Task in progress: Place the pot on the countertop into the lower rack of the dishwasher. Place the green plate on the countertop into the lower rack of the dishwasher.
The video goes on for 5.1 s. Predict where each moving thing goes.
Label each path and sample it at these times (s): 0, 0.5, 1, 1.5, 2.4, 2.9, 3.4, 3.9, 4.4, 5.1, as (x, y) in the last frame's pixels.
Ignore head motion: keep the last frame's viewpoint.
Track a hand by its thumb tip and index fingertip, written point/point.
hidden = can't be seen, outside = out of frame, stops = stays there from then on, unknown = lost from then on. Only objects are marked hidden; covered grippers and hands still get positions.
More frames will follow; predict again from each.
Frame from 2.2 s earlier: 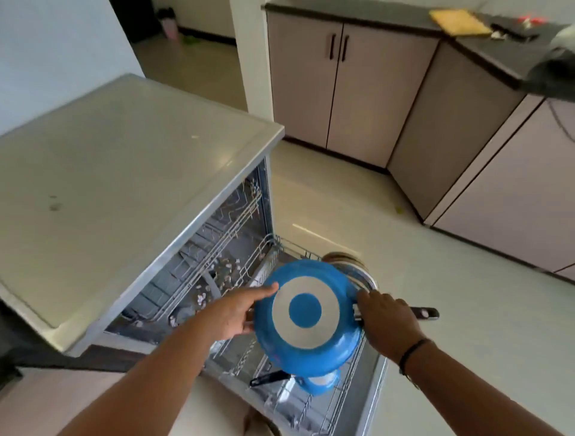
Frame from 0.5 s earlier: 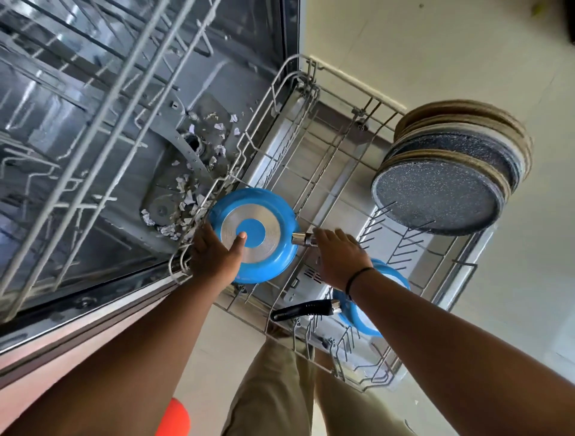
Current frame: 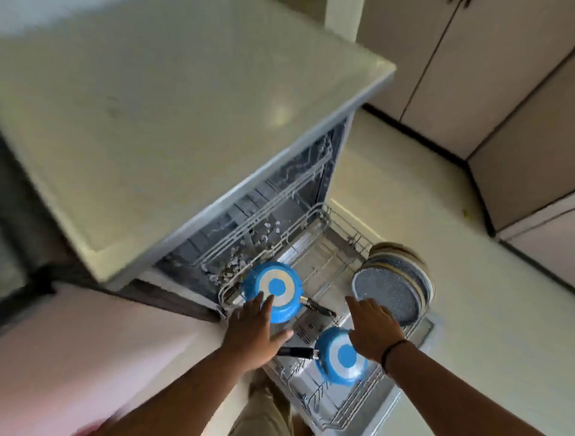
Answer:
green leaf-shaped plate: hidden outside outside outside outside outside (447, 202) (405, 170) (355, 221) (344, 221)
left hand: (297, 330)/(270, 290) (82, 376)/(82, 285) outside outside unknown
right hand: (350, 325)/(347, 292) (168, 312)/(164, 242) outside outside unknown

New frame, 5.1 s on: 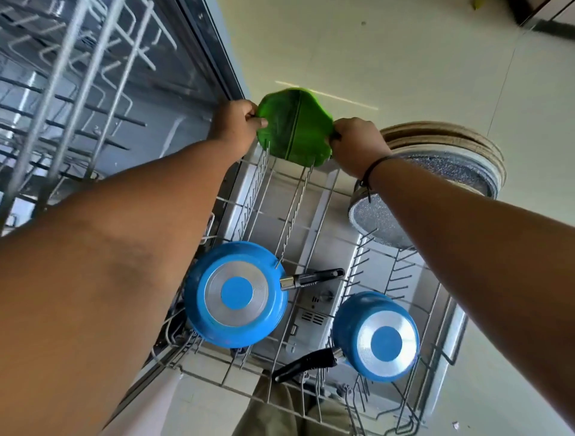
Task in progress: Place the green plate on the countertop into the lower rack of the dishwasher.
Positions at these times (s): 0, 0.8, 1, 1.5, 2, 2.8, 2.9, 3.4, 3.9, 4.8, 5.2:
green leaf-shaped plate: hidden hidden hidden hidden hidden hidden hidden hidden hidden (367, 270) (305, 154)
left hand: (265, 120)/(260, 122) (392, 433)/(306, 196) unknown
right hand: (335, 136)/(332, 143) (419, 310)/(503, 188) unknown

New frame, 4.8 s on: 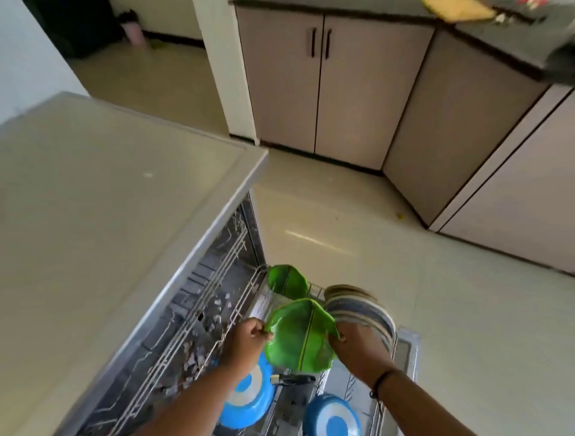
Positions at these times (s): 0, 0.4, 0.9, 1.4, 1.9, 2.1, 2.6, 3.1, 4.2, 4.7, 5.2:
green leaf-shaped plate: (301, 335) (291, 295) (279, 284) (283, 296) stops
lower dishwasher rack: (301, 378) (301, 378) (301, 378) (301, 378) (301, 378) (301, 378) (301, 378) (301, 378) (252, 347) (212, 326) (213, 322)
upper dishwasher rack: (180, 324) (180, 324) (180, 324) (180, 324) (180, 324) (180, 324) (180, 324) (180, 324) (180, 324) (180, 324) (154, 292)
left hand: (273, 338)/(263, 341) (273, 292)/(269, 292) (264, 279)/(260, 279) (270, 289)/(265, 288) (277, 382)/(261, 367) outside/(273, 434) outside outside outside (196, 384)/(203, 377) (186, 370)/(161, 363)
right hand: (328, 331)/(331, 338) (311, 301)/(312, 304) (297, 291)/(299, 294) (300, 305)/(301, 305) (320, 380)/(319, 356) outside/(336, 405) outside outside (326, 347)/(319, 341) (254, 306)/(251, 306) (209, 300)/(196, 285)

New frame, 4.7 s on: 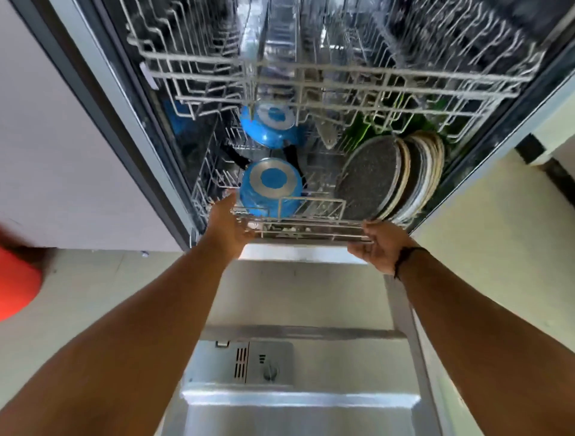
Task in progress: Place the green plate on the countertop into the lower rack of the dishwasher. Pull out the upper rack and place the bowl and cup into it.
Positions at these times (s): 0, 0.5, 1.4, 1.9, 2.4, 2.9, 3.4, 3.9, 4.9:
lower dishwasher rack: (310, 180) (321, 162) stops
upper dishwasher rack: (328, 58) (326, 44) (342, 174) (359, 222) (321, 231) stops
left hand: (240, 190)/(250, 197) (253, 128)/(248, 82) (276, 408)/(281, 364) outside unknown
right hand: (362, 225)/(360, 220) (361, 98)/(369, 74) (463, 381)/(453, 364) outside outside/(422, 382) unknown

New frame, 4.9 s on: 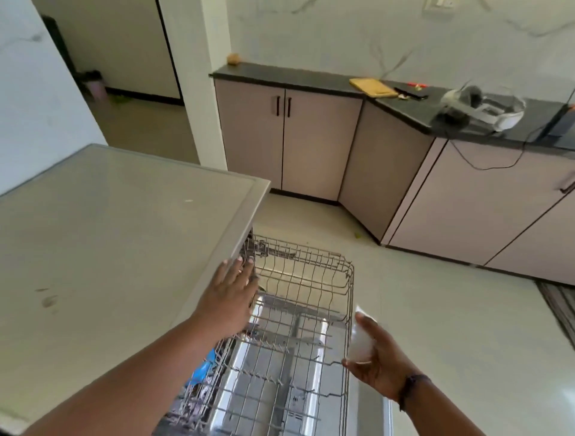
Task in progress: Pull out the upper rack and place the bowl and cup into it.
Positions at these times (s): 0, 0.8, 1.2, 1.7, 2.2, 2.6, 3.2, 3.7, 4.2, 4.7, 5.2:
white scalloped bowl: (361, 337) (310, 302) (309, 305) (306, 302) hidden hidden hidden hidden (314, 306) stops
small white cup: outside outside outside outside outside outside outside (207, 389) (314, 400) (293, 411) outside
left hand: (250, 300)/(259, 265) (263, 290)/(258, 257) (265, 291)/(258, 256) (269, 282)/(261, 245) outside outside outside outside (256, 431)/(245, 406) (253, 425)/(244, 417) outside
right hand: (353, 318)/(348, 330) (296, 303)/(318, 290) (295, 304)/(321, 293) (294, 294)/(320, 280) (128, 342)/(164, 279) outside outside (194, 382)/(201, 368) (306, 420)/(315, 386) (306, 422)/(284, 412) (300, 421)/(282, 383)

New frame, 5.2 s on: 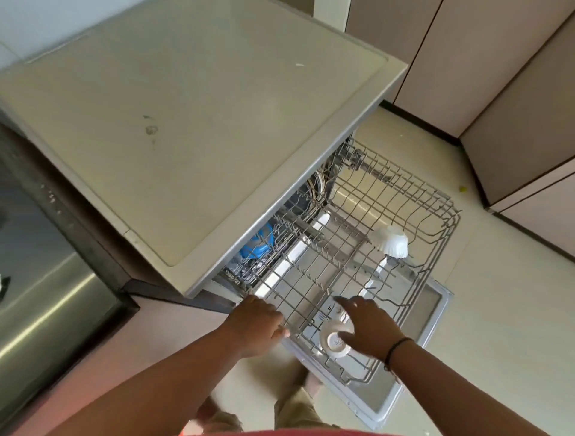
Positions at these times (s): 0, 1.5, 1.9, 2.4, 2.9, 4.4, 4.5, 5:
small floral cup: hidden outside outside (307, 269) (309, 309) (236, 351) (236, 351) hidden
left hand: (287, 328)/(274, 323) outside outside (211, 280)/(218, 218) (265, 243)/(272, 188) (55, 264)/(67, 198) outside outside
right hand: (339, 332)/(333, 293) outside outside (282, 283)/(323, 236) (315, 320)/(308, 285) (175, 252)/(204, 190) (100, 247)/(127, 181) outside

